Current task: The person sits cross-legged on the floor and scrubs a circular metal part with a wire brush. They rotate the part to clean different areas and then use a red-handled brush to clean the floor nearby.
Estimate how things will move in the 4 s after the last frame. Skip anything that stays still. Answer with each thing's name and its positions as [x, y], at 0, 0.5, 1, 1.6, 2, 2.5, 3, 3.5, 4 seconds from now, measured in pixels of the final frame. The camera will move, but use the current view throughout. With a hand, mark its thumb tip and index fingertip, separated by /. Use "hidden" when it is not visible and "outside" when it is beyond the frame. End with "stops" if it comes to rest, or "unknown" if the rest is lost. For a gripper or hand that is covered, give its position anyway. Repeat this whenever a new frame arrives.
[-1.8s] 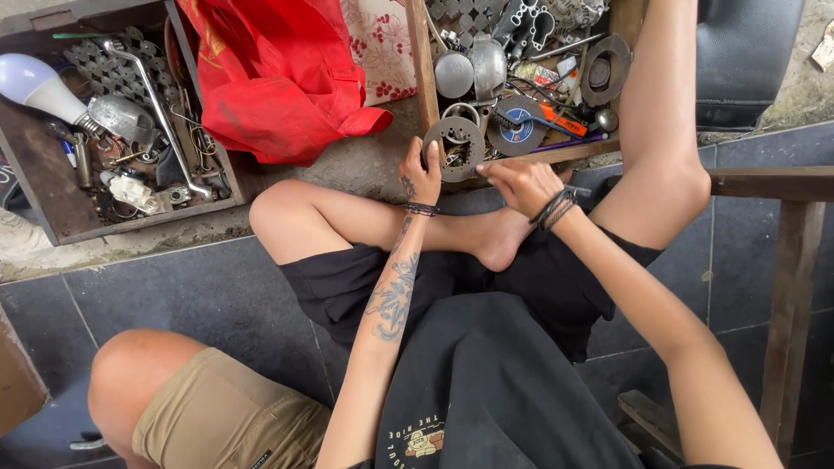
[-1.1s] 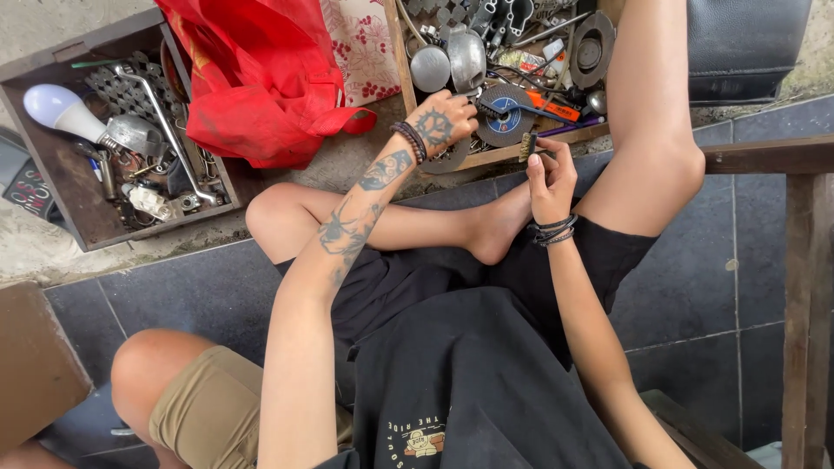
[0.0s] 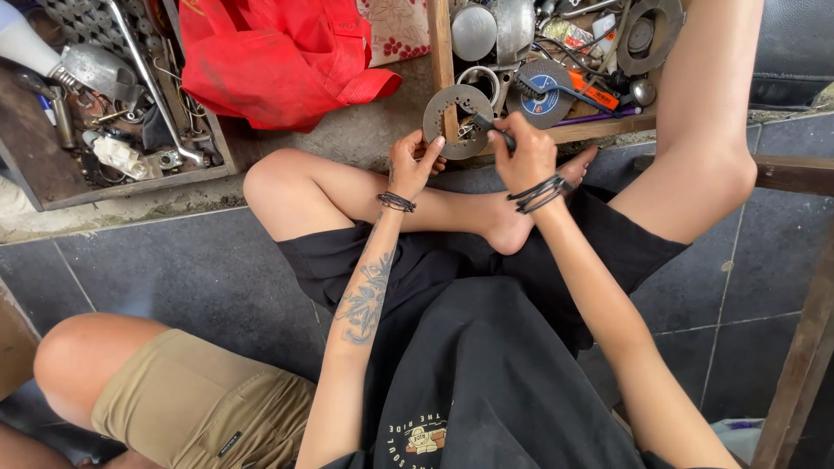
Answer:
small black wire brush: [499, 133] [496, 129] [490, 138] [490, 116] [488, 119] [486, 126] [489, 122] [479, 131] [478, 153]
right hand: [490, 136]/[497, 129] [483, 123]/[493, 118] [484, 140]/[496, 139] [488, 111]/[485, 91] [486, 119]/[485, 99] [484, 124]/[483, 103] [485, 124]/[486, 102] [475, 127]/[475, 107] [474, 149]/[472, 130]

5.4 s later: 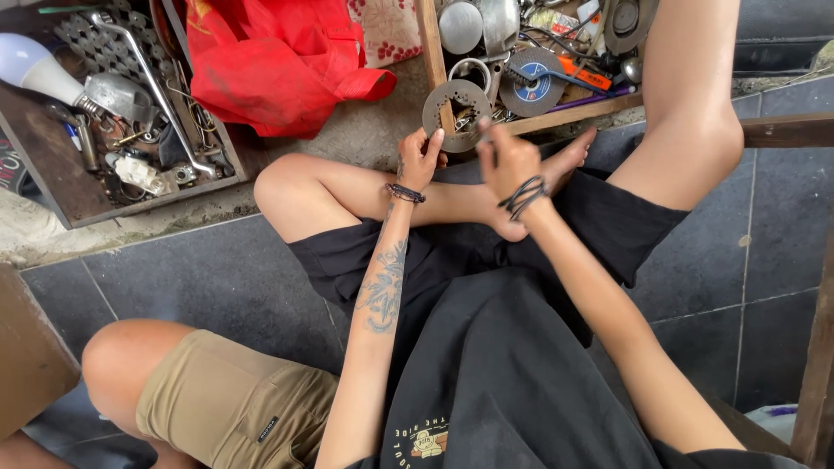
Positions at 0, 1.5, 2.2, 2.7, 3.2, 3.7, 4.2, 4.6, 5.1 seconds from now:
small black wire brush: [491, 141] [495, 85] [498, 77] [511, 94] [486, 92] [491, 121] [489, 98] [490, 98] [498, 129]
left hand: [440, 131]/[445, 149] [441, 118]/[434, 122] [442, 119]/[434, 123] [443, 120]/[433, 124] [444, 116]/[434, 122] [443, 122]/[429, 127] [442, 118]/[434, 118] stops
right hand: [481, 146]/[481, 129] [465, 88]/[462, 92] [467, 80]/[470, 85] [481, 92]/[482, 98] [472, 76]/[474, 86] [478, 107]/[479, 104] [476, 86]/[481, 85] [480, 88]/[484, 89] [488, 122]/[493, 122]

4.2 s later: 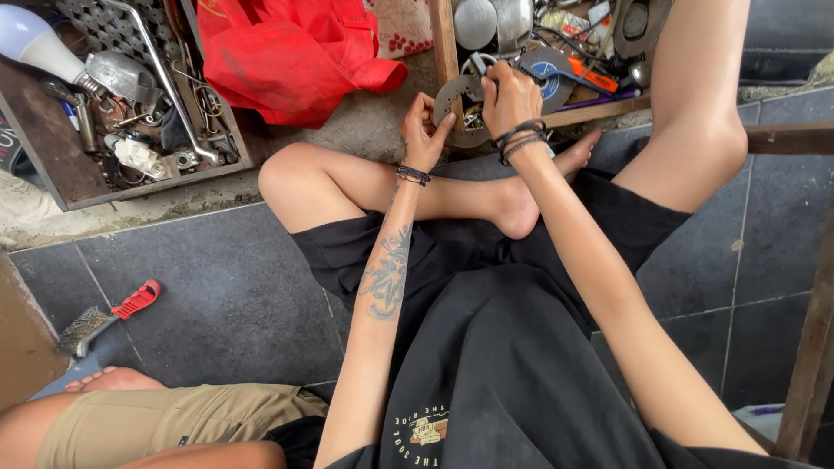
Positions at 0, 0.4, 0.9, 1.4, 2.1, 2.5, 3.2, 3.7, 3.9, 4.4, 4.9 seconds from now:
small black wire brush: [498, 91] [500, 91] [507, 123] [505, 104] [513, 129] [513, 111] [506, 133] [498, 88] [479, 112] [475, 102] [506, 97]
right hand: [486, 78]/[490, 77] [490, 81]/[494, 81] [497, 115]/[502, 115] [494, 96]/[500, 97] [505, 121]/[509, 126] [501, 107]/[508, 107] [496, 132]/[500, 130] [491, 77]/[492, 79] [465, 103]/[469, 101] [462, 95]/[468, 94] [485, 85]/[489, 83]

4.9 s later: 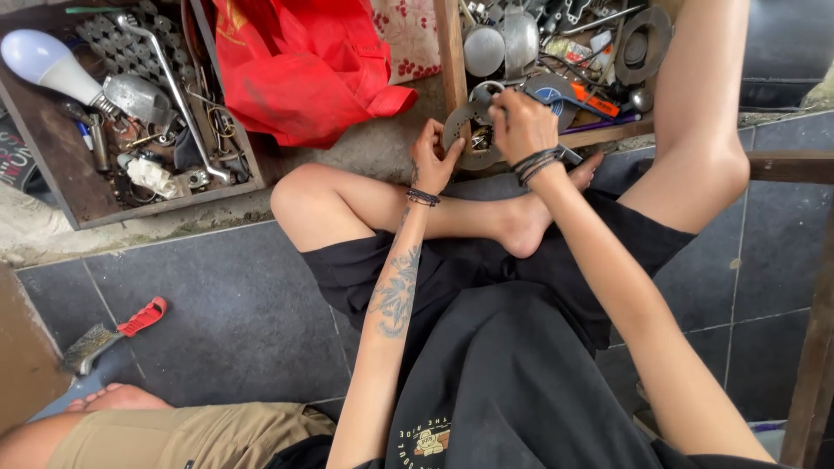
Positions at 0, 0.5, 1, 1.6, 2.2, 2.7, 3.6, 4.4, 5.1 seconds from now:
small black wire brush: [513, 121] [518, 111] [506, 108] [505, 116] [511, 120] [523, 132] [525, 158] [528, 148] [528, 143]
right hand: [493, 110]/[496, 107] [489, 115]/[496, 116] [482, 110]/[490, 110] [477, 120]/[483, 117] [492, 118]/[497, 110] [506, 130]/[512, 126] [508, 156]/[511, 152] [508, 139]/[514, 135] [512, 138]/[518, 134]

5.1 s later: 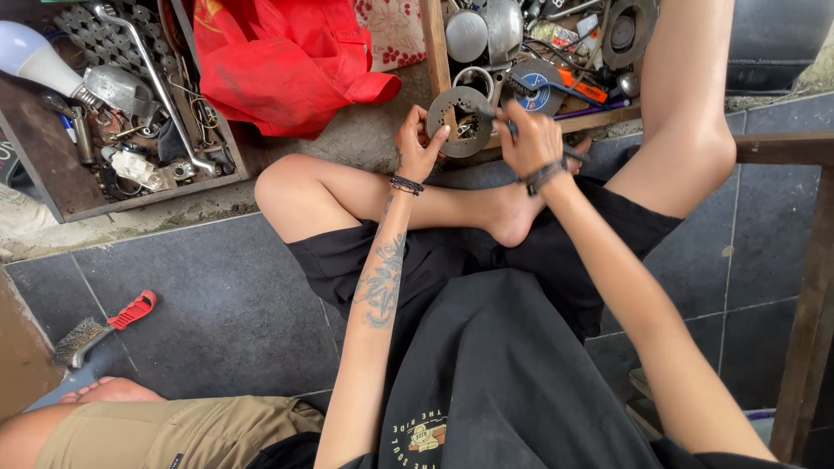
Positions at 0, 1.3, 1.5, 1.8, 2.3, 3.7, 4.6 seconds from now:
small black wire brush: [515, 130] [499, 107] [513, 49] [566, 65] [579, 99] [495, 120] [496, 141]
left hand: [447, 126]/[436, 125] [448, 124]/[434, 129] [448, 123]/[430, 128] [473, 125]/[485, 90] [460, 89]/[468, 78] [442, 135]/[427, 144] [429, 131]/[422, 146]
right hand: [499, 126]/[504, 121] [484, 97]/[488, 98] [494, 35]/[503, 33] [564, 65]/[571, 57] [578, 102]/[584, 95] [484, 112]/[487, 111] [471, 142]/[473, 141]

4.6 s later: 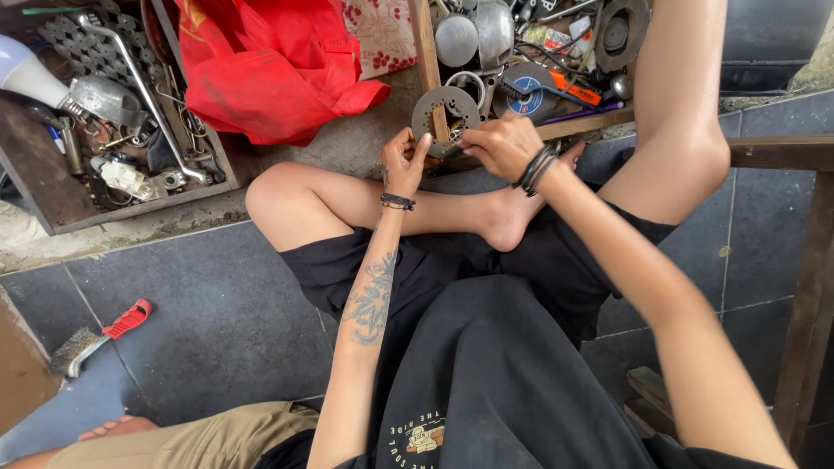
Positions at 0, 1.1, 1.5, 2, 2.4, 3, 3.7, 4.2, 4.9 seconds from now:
small black wire brush: [493, 146] [468, 110] [490, 91] [471, 115] [473, 110] [459, 103] [450, 96] [453, 127] [450, 116]
left hand: [425, 135]/[418, 150] [435, 133]/[435, 143] [435, 132]/[434, 142] [432, 129]/[430, 145] [436, 135]/[432, 144] [440, 140]/[442, 131] [441, 141]/[438, 152] stops
right hand: [467, 147]/[469, 146] [446, 102]/[447, 102] [483, 82]/[488, 82] [466, 114]/[460, 92] [467, 111]/[471, 81] [455, 90]/[451, 80] [443, 85]/[441, 72] [446, 117]/[442, 99] [441, 107]/[432, 90]

